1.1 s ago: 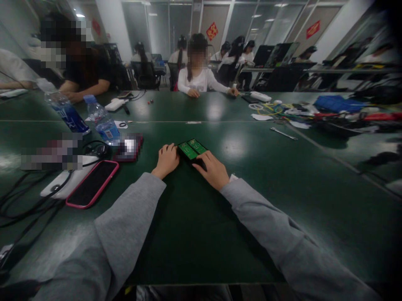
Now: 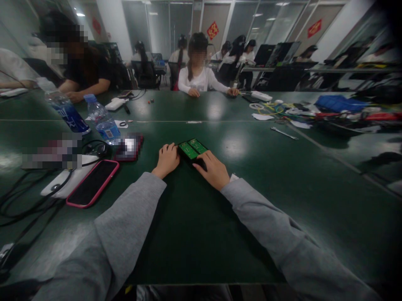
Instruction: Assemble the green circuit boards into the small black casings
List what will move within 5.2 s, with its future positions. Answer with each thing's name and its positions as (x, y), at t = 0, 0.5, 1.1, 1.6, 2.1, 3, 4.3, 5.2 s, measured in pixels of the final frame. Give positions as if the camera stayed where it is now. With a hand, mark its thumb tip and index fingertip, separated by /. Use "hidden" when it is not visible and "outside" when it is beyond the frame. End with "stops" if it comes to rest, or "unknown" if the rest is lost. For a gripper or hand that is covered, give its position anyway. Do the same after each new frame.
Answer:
small black casing: (198, 148) (198, 148) (198, 148) (198, 148) (198, 148) (198, 148) (206, 146) (206, 148)
green circuit board: (197, 146) (197, 146) (197, 146) (197, 146) (197, 146) (197, 146) (204, 144) (206, 145)

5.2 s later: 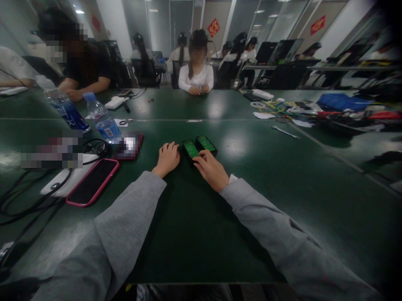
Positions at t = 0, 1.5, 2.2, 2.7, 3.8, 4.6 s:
small black casing: (207, 147) (216, 146) (219, 144) (231, 143) (215, 144) (220, 145)
right hand: (196, 164)/(193, 160) (224, 149)/(226, 144) (226, 145)/(227, 142) (232, 144)/(239, 140) (209, 152)/(213, 138) (198, 153)/(196, 147)

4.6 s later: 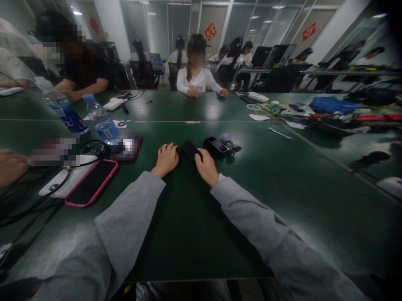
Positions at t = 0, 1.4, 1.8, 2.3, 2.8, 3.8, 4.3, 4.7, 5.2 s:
small black casing: (191, 152) (187, 153) (205, 142) (200, 149) (197, 147) stops
right hand: (196, 154)/(194, 148) (188, 160)/(191, 145) (204, 149)/(213, 135) (201, 152)/(205, 143) (202, 152)/(200, 144) (202, 150)/(207, 143) stops

